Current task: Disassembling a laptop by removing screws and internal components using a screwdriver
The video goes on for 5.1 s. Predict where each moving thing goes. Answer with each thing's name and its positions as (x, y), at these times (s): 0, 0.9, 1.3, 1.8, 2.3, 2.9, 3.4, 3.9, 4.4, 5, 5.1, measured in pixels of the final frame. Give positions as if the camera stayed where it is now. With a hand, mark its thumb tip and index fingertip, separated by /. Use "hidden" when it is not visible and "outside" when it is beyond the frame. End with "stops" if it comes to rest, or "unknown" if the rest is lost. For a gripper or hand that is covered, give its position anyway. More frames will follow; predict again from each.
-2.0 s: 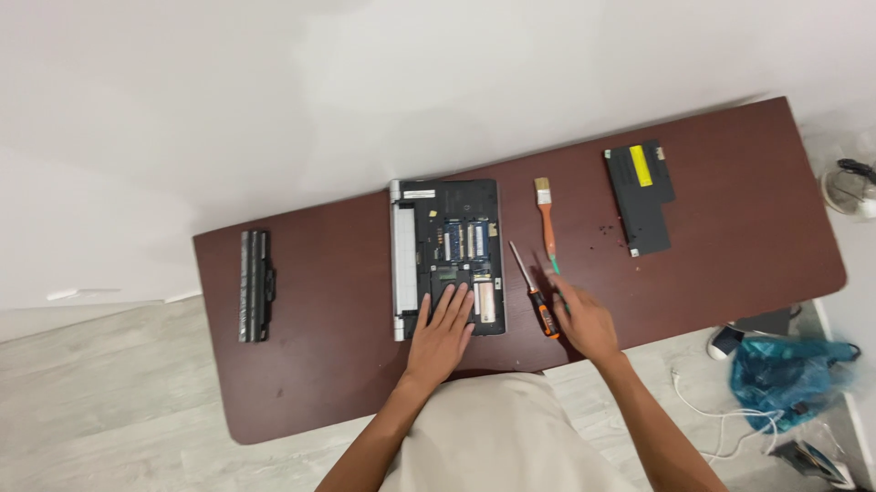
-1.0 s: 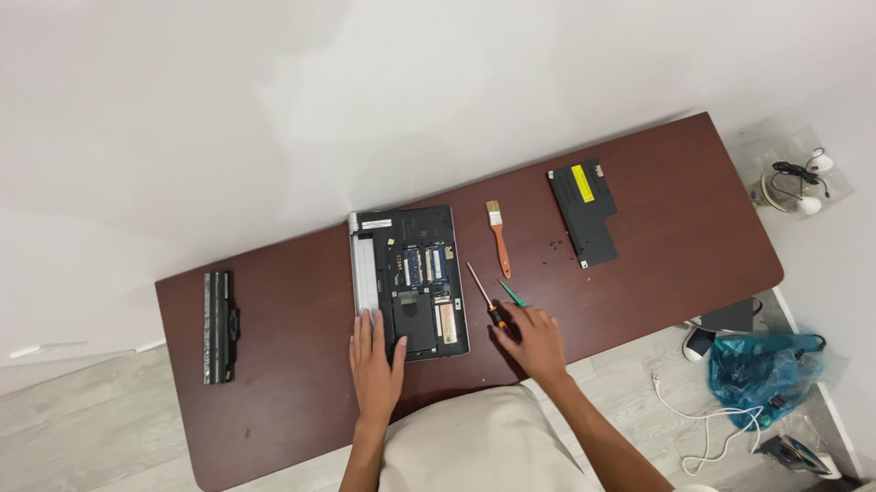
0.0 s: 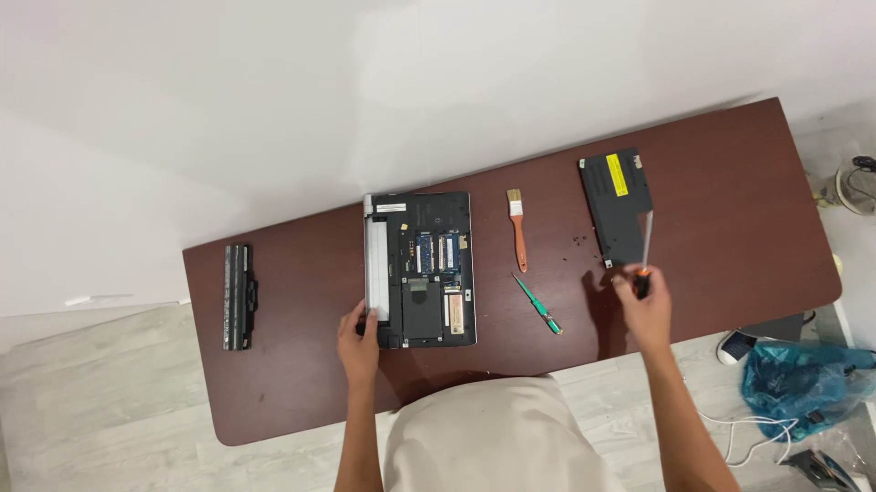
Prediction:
orange and black screwdriver: (643, 265) (623, 228) (655, 229) (650, 243) (515, 311) (432, 340) (420, 359) (422, 361) (419, 354) (433, 359) (436, 354)
left hand: (373, 312)/(364, 302) (356, 311)/(354, 298) (340, 297)/(343, 285) (354, 258)/(366, 248) (408, 289)/(416, 285) (414, 343)/(418, 343) (368, 325)/(373, 322) (371, 328)/(378, 322) (373, 327)/(380, 325) stops
right hand: (620, 282)/(627, 272) (617, 243)/(621, 237) (639, 237)/(638, 239) (629, 255)/(630, 252) (490, 313)/(495, 311) (420, 345)/(418, 342) (440, 366)/(436, 352) (443, 370)/(439, 355) (446, 362)/(435, 350) (454, 372)/(454, 364) (456, 367)/(456, 357)

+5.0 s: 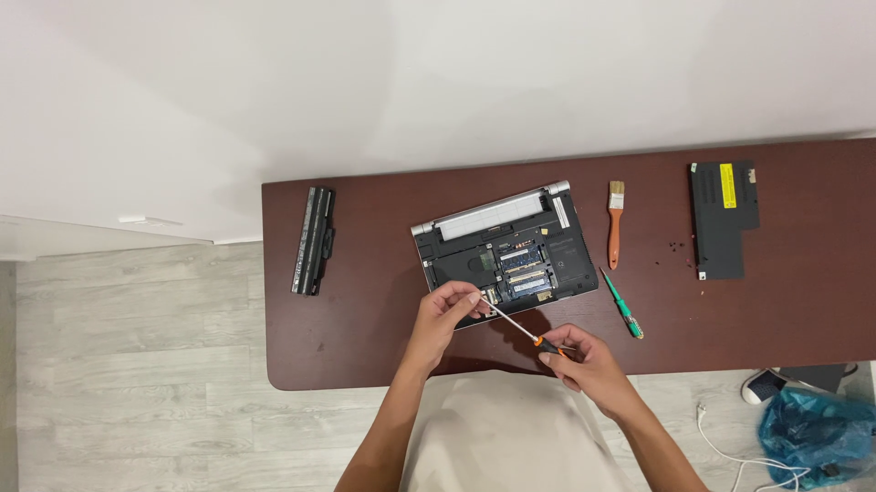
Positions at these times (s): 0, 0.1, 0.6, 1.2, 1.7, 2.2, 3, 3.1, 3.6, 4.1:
orange and black screwdriver: (534, 338) (533, 334) (540, 325) (576, 290) (572, 280) (573, 283) (567, 283) (567, 279) (561, 261) (554, 246)
tiny screw: (480, 298) (480, 297) (494, 289) (515, 261) (507, 262) (506, 260) (505, 265) (502, 258) (497, 247) (495, 241)
left hand: (477, 295)/(482, 295) (476, 295)/(482, 294) (467, 278)/(477, 270) (486, 279)/(483, 254) (482, 285)/(469, 255) (513, 306)/(495, 267) (512, 312)/(493, 270) stops
right hand: (541, 356)/(541, 348) (541, 352)/(540, 341) (551, 343)/(546, 328) (591, 312)/(593, 292) (594, 298)/(594, 278) (591, 303)/(593, 282) (589, 302)/(591, 282) (587, 297)/(590, 276) (584, 279)/(583, 259) (577, 258)/(571, 239)

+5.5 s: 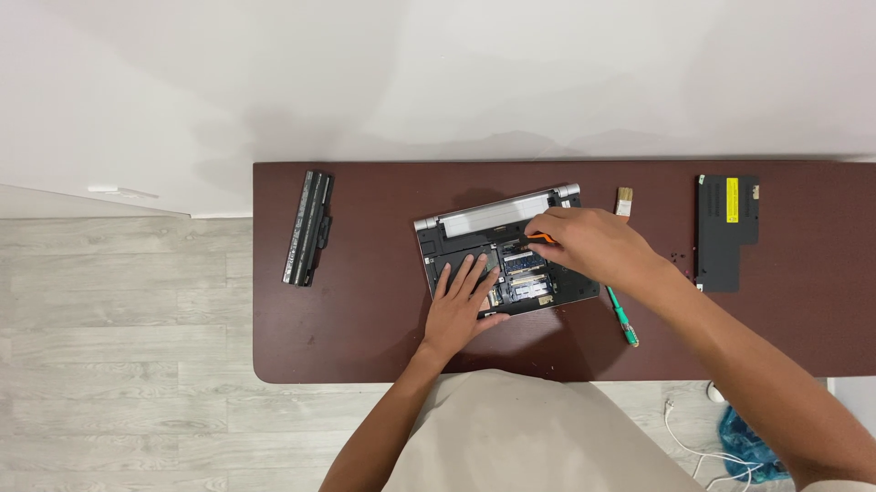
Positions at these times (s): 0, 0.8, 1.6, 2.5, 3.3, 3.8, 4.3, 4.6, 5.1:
orange and black screwdriver: (531, 239) (519, 239) (514, 236) (505, 247) hidden hidden (518, 244) stops
left hand: (509, 316)/(499, 269) (510, 315)/(500, 269) (510, 317)/(501, 270) (506, 248)/(502, 231) (510, 249)/(513, 247) (508, 251)/(510, 251) (508, 244)/(513, 240) stops
right hand: (539, 250)/(532, 235) (518, 253)/(522, 230) (523, 250)/(514, 219) (508, 241)/(510, 225) (522, 242)/(538, 245) (513, 239)/(526, 230) (531, 238)/(527, 234) (519, 237)/(535, 231) (524, 245)/(534, 242)

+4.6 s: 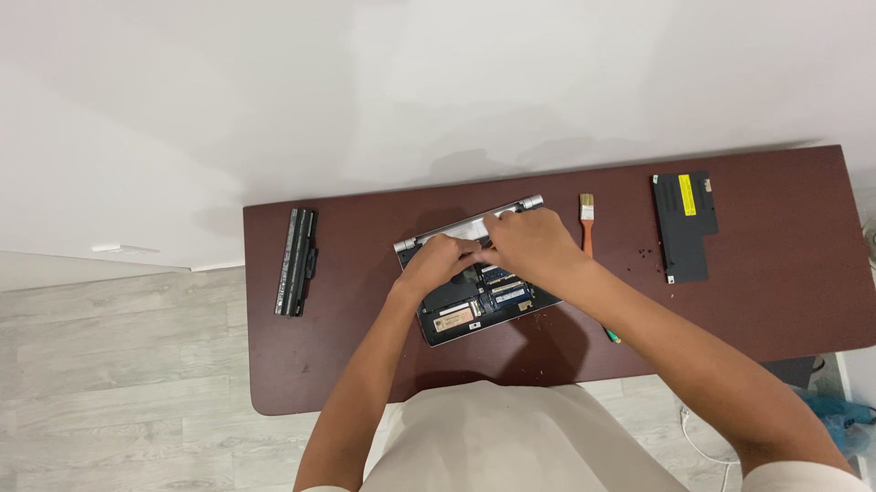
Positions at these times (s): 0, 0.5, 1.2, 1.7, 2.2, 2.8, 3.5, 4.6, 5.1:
orange and black screwdriver: (488, 250) (488, 250) (489, 250) hidden hidden (563, 251) (708, 261) (523, 306) (489, 340)
left hand: (481, 258)/(484, 252) (483, 258)/(488, 252) (482, 259)/(485, 253) (479, 256)/(484, 253) (485, 257)/(487, 255) (486, 272)/(493, 256) (475, 311)/(474, 277) (491, 306)/(498, 301) (462, 334)/(467, 335)
right hand: (486, 243)/(500, 236) (494, 251)/(503, 247) (501, 259)/(498, 242) (481, 251)/(495, 239) (491, 243)/(500, 254) (539, 250)/(545, 245) (687, 260)/(685, 267) (503, 303)/(504, 302) (472, 346)/(469, 326)

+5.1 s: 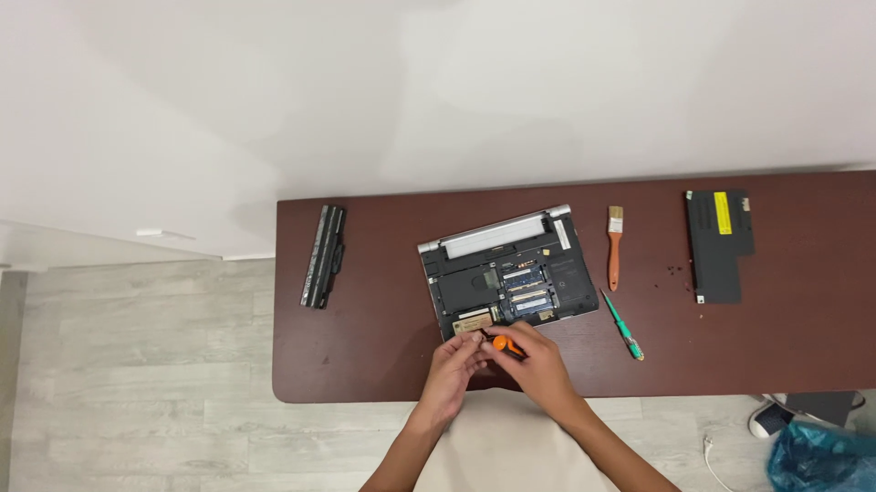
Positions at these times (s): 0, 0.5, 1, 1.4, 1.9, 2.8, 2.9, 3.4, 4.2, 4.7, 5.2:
orange and black screwdriver: (505, 344) (524, 343) (514, 353) (514, 354) (510, 354) (465, 293) (460, 298) (452, 300) (448, 300) stops
tiny screw: hidden (450, 329) (447, 332) (446, 333) (444, 332) (445, 309) (445, 310) hidden hidden hidden hidden
left hand: (478, 337)/(483, 338) (445, 332)/(453, 332) (443, 334)/(450, 335) (443, 333)/(449, 334) (439, 331)/(447, 333) (429, 318)/(445, 311) (427, 322)/(444, 314) (426, 324)/(445, 311) (425, 327)/(443, 309) (425, 328)/(442, 307) (437, 318)/(441, 302)
right hand: (488, 350)/(486, 330) (544, 348)/(534, 339) (531, 361)/(519, 351) (530, 361)/(519, 352) (526, 361)/(517, 348) (467, 301)/(464, 288) (460, 304)/(454, 293) (454, 306)/(444, 289) (450, 308)/(440, 291) (447, 305)/(440, 290) (437, 309)/(449, 302)

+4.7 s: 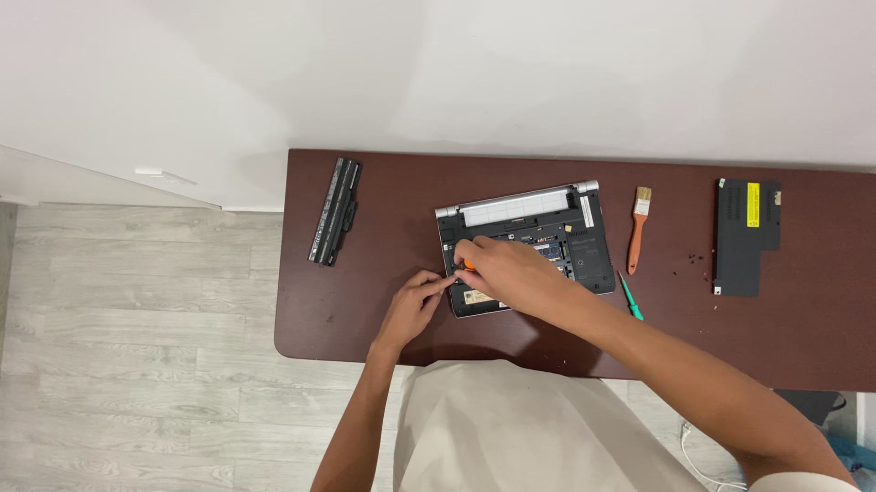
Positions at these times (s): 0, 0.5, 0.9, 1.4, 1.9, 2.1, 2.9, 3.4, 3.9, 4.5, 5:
orange and black screwdriver: (467, 268) (461, 267) (457, 267) hidden hidden hidden hidden hidden hidden (586, 304) (682, 317)
left hand: (437, 296)/(457, 276) (452, 287)/(457, 271) (456, 285)/(448, 293) (462, 287)/(458, 285) (462, 286)/(463, 281) (459, 282)/(459, 275) (455, 285)/(457, 267) (454, 286)/(447, 298) (457, 287)/(449, 302) (482, 316)/(458, 265) (465, 300)/(446, 259)
right hand: (468, 274)/(461, 257) (456, 277)/(468, 271) (469, 292)/(468, 285) (472, 278)/(471, 279) (475, 286)/(463, 284) (479, 274)/(466, 282) (478, 284)/(471, 293) (463, 288)/(464, 294) (467, 295)/(463, 297) (604, 324)/(604, 311) (685, 341)/(692, 337)

